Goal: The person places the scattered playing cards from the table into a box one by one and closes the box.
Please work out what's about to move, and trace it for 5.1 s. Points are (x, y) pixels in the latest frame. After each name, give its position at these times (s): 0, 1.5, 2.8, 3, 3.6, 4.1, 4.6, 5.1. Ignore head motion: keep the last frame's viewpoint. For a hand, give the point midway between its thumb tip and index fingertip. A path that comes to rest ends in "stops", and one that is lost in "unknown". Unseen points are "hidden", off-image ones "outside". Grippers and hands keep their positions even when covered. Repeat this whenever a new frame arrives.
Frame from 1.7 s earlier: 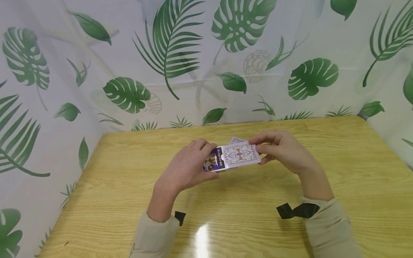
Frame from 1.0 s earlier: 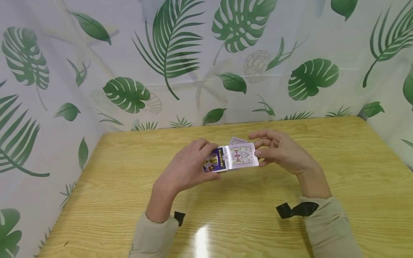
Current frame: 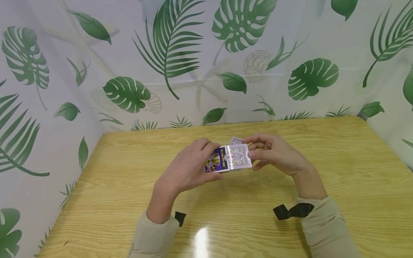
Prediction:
purple playing card box: (214, 161) (218, 163) (219, 164) (219, 164) (220, 163) (219, 162) (212, 158) (206, 156)
left hand: (227, 160) (229, 162) (230, 163) (230, 162) (229, 161) (230, 160) (223, 157) (217, 156)
right hand: (249, 147) (240, 151) (235, 155) (236, 151) (235, 147) (235, 144) (240, 138) (240, 152)

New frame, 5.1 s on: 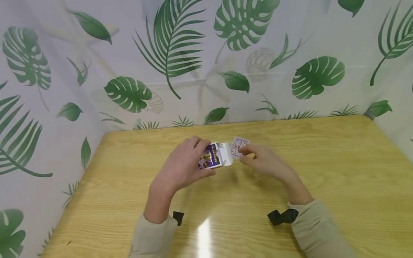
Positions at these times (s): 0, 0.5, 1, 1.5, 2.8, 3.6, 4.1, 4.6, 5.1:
playing card with pink patterned back: (240, 147) (240, 147) (240, 151) (248, 158) (258, 166) (255, 144) (246, 145) (238, 153) (237, 155)
right hand: (243, 152) (240, 157) (242, 159) (255, 168) (262, 161) (268, 140) (264, 145) (258, 150) (257, 152)

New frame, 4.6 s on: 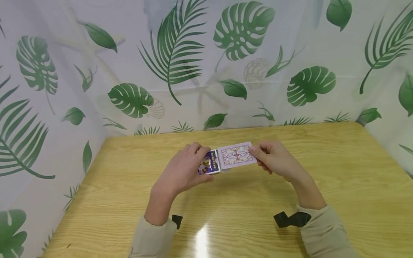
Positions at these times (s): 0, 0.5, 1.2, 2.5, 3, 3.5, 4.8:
purple playing card box: (207, 163) (207, 164) (208, 165) (210, 167) (212, 167) (213, 166) (219, 170)
playing card with pink patterned back: (237, 156) (236, 157) (235, 159) (233, 162) (232, 163) (232, 163) (233, 168)
left hand: (218, 162) (219, 163) (220, 164) (223, 165) (223, 166) (224, 165) (229, 170)
right hand: (256, 154) (254, 155) (254, 157) (252, 161) (250, 162) (248, 160) (239, 156)

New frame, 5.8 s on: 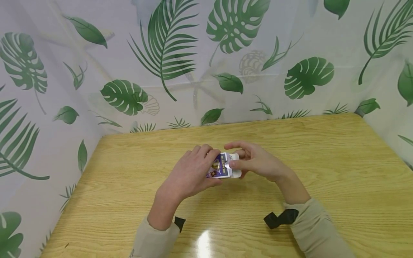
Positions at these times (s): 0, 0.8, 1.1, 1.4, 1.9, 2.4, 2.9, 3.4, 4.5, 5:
purple playing card box: (216, 166) (217, 167) (217, 167) (218, 166) (218, 165) (214, 162) (214, 154) (228, 149) (228, 157) (225, 154)
left hand: (225, 165) (227, 167) (227, 166) (227, 165) (227, 164) (224, 161) (222, 153) (224, 142) (222, 144) (218, 141)
right hand: (232, 154) (231, 153) (231, 153) (231, 153) (230, 150) (230, 154) (230, 146) (245, 131) (240, 140) (234, 153)

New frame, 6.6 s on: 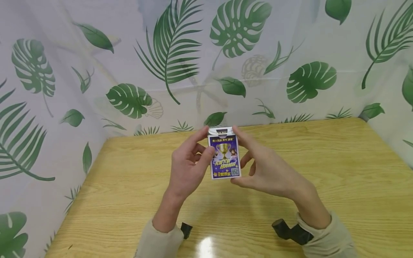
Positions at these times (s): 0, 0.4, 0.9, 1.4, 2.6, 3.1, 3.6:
left hand: (217, 137) (218, 139) (219, 141) (217, 140) (226, 151) (229, 147) (227, 146)

